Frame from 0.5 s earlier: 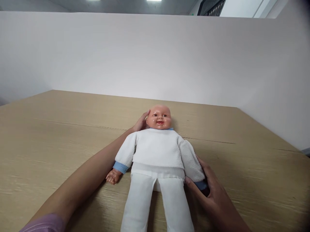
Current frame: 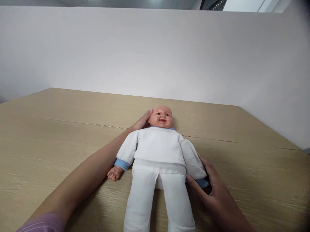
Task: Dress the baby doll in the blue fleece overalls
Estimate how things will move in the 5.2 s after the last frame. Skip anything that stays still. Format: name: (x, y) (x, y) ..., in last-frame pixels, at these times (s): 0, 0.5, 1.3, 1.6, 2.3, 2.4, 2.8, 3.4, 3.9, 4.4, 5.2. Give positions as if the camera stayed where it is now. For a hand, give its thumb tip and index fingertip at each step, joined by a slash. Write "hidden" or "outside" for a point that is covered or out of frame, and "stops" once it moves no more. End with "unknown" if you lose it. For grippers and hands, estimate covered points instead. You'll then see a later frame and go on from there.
blue fleece overalls: hidden hidden hidden hidden outside outside outside hidden hidden outside (193, 218)
left hand: (153, 109)/(165, 115) (154, 111)/(163, 112) (154, 111)/(162, 114) (148, 113)/(154, 114) unknown
right hand: (189, 174)/(194, 154) (188, 173)/(194, 151) (187, 172)/(190, 149) (193, 184)/(201, 159) unknown

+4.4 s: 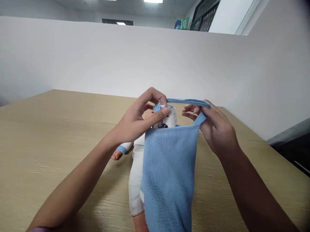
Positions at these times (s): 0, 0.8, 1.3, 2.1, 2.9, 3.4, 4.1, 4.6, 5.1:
blue fleece overalls: (170, 164) (167, 161) (160, 153) (157, 160) (157, 167) (169, 158) (177, 180) (157, 221) (156, 180)
left hand: (171, 111)/(167, 109) (167, 134)/(166, 129) (160, 121)/(157, 117) (156, 139)/(160, 137) (155, 141)/(164, 132) (153, 146)/(148, 148) (158, 176)/(162, 174) (140, 214)/(144, 201) (142, 177)/(145, 169)
right hand: (202, 104)/(195, 114) (181, 129)/(178, 122) (195, 144)/(187, 132) (164, 176)/(153, 155) (175, 196)/(163, 184) (181, 182)/(162, 169) (172, 185)/(162, 154) (155, 220)/(153, 217) (157, 175)/(156, 172)

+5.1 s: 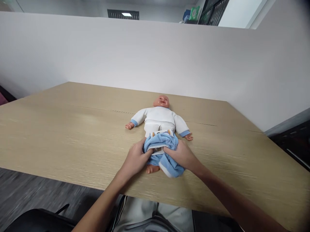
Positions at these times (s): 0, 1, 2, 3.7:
blue fleece overalls: (163, 151) (159, 171) (163, 150) (173, 154)
left hand: (153, 148)/(155, 144) (149, 170)/(148, 163) (146, 147)/(148, 139) (169, 156)/(173, 155)
right hand: (164, 148)/(163, 147) (159, 170)/(151, 160) (174, 152)/(167, 134) (184, 143)/(174, 144)

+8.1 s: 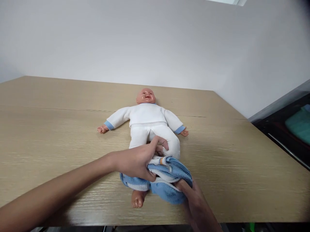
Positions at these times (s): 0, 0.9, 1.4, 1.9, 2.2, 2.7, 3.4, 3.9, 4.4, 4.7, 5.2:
blue fleece overalls: (165, 178) (163, 165) (159, 166) (153, 157) (152, 158) (150, 155) (151, 141) (150, 144) (148, 147) (147, 146) (148, 144)
left hand: (155, 183)/(167, 151) (160, 173)/(166, 152) (153, 178)/(153, 153) (140, 148)/(136, 145) (135, 152)/(136, 151) (134, 146)/(136, 146) (136, 121)/(132, 125) (133, 125)/(136, 128) unknown
right hand: (172, 177)/(165, 169) (177, 167)/(182, 155) (184, 162)/(179, 154) (168, 142)/(166, 142) (168, 133)/(163, 135) (166, 138)/(164, 143) (166, 118)/(167, 119) (163, 122)/(161, 126) (166, 131)/(162, 130) (165, 146)/(158, 126) (164, 130)/(160, 127)

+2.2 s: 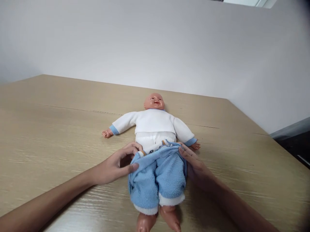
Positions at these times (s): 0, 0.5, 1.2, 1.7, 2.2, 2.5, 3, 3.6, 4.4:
blue fleece overalls: (158, 174) (156, 170) (158, 153) (157, 156) (153, 158) (153, 157) (154, 155) (151, 156) (150, 151)
left hand: (140, 166)/(140, 163) (140, 158)/(140, 157) (143, 130)/(139, 132) (140, 133)/(142, 136) unknown
right hand: (179, 147)/(171, 147) (175, 151)/(171, 156) (176, 128)/(176, 129) (172, 132)/(169, 135) (175, 142)/(169, 140) (173, 159)/(166, 135) (173, 141)/(168, 137) (176, 132)/(176, 135) (173, 130)/(169, 127)

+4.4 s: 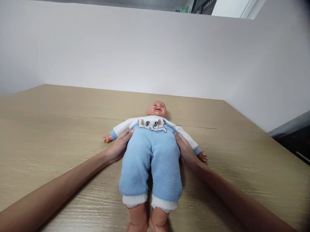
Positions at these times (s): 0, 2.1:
left hand: (137, 130)/(141, 130) (128, 128)/(127, 132)
right hand: (173, 132)/(169, 130) (179, 138)/(176, 133)

